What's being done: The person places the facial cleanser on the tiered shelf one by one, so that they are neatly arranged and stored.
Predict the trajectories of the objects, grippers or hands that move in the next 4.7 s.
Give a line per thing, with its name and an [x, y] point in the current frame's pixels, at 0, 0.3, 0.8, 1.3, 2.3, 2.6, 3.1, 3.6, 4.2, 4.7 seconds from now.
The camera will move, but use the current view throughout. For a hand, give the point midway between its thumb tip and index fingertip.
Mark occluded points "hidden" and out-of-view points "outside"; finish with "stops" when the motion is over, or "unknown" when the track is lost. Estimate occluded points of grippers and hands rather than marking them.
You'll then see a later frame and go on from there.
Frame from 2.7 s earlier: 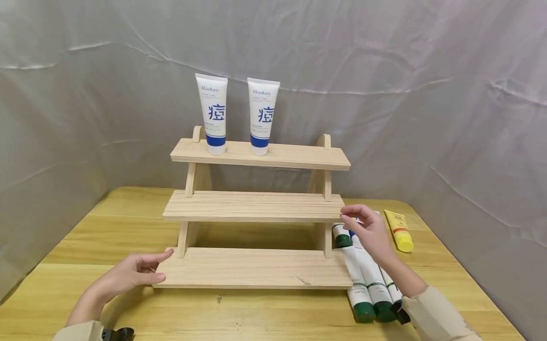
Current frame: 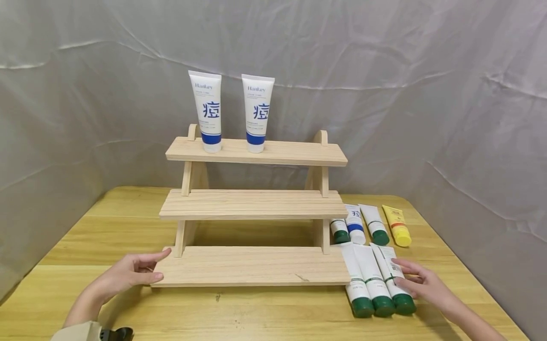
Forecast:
white tube with green cap and green cross: [392, 279] [392, 279] [392, 279] [391, 268] [389, 246] [387, 228] [375, 207] [359, 187] [342, 162] [336, 141]

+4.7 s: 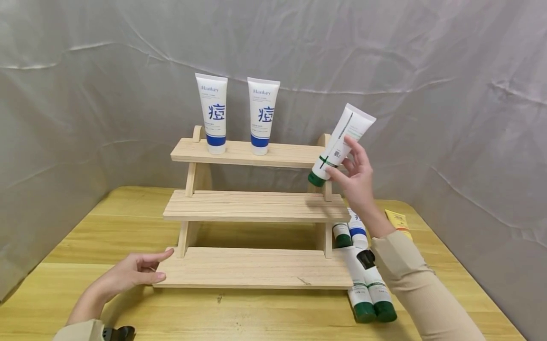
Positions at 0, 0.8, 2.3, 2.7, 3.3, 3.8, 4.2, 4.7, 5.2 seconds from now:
white tube with green cap and green cross: [340, 145] [330, 127] [308, 117] stops
right hand: [337, 152] [325, 136] [301, 143] [308, 145] [313, 152] [322, 169] [329, 192] [339, 217] [354, 238]

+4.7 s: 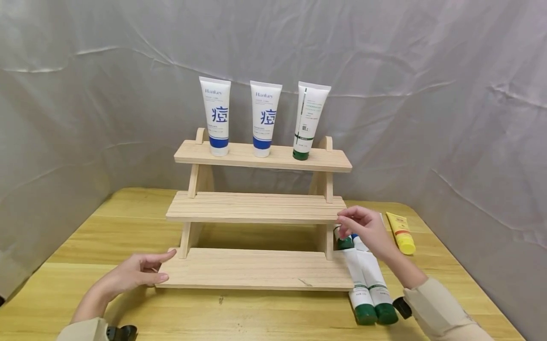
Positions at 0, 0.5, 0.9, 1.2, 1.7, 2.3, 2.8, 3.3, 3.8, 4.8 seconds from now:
white tube with green cap and band: [375, 285] [375, 285] [375, 285] [375, 285] [375, 285] [375, 285] [375, 285] [377, 287] [377, 287] [385, 275]
right hand: [340, 218] [355, 240] [369, 254] [376, 261] [385, 270] [384, 275] [379, 274] [374, 275] [374, 275] [384, 266]

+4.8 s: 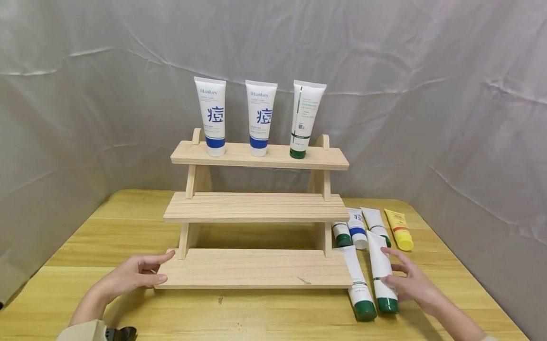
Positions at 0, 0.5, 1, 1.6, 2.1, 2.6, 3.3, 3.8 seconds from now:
white tube with green cap and band: [382, 272] [379, 262] [378, 249] [365, 234] [346, 224] [328, 210] [295, 194] [277, 182]
right hand: [383, 263] [381, 250] [379, 241] [370, 224] [352, 219] [333, 208] [299, 193] [280, 182]

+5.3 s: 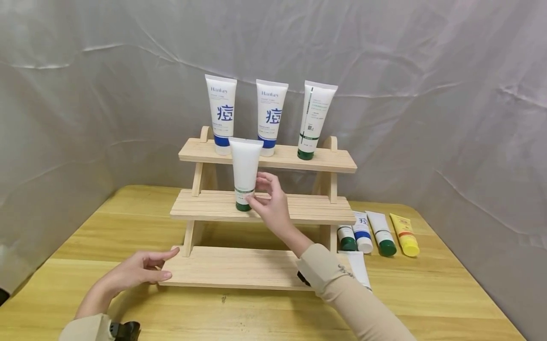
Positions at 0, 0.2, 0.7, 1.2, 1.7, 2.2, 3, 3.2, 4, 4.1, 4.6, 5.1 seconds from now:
white tube with green cap and band: [245, 173] [244, 173] [227, 170] stops
right hand: [253, 186] [251, 188] [237, 188] [234, 192] [245, 193] [251, 201] [275, 217] [285, 222] [315, 242] [319, 244] [342, 253] [361, 262]

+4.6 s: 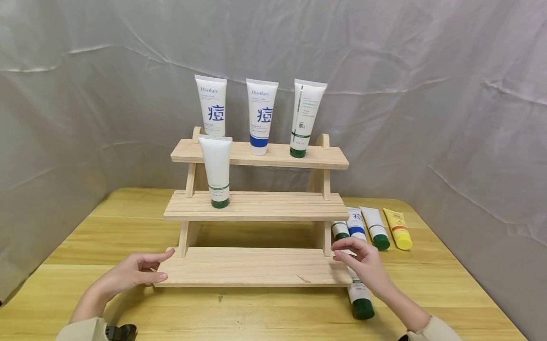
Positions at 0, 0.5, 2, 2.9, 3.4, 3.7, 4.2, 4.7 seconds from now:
white tube with green cap and band: [357, 286] [357, 286] [357, 283] [360, 285] [366, 280] [367, 277] [367, 263] [369, 246]
right hand: [336, 249] [355, 257] [354, 267] [354, 272] [365, 268] [365, 263] [367, 252] [370, 237]

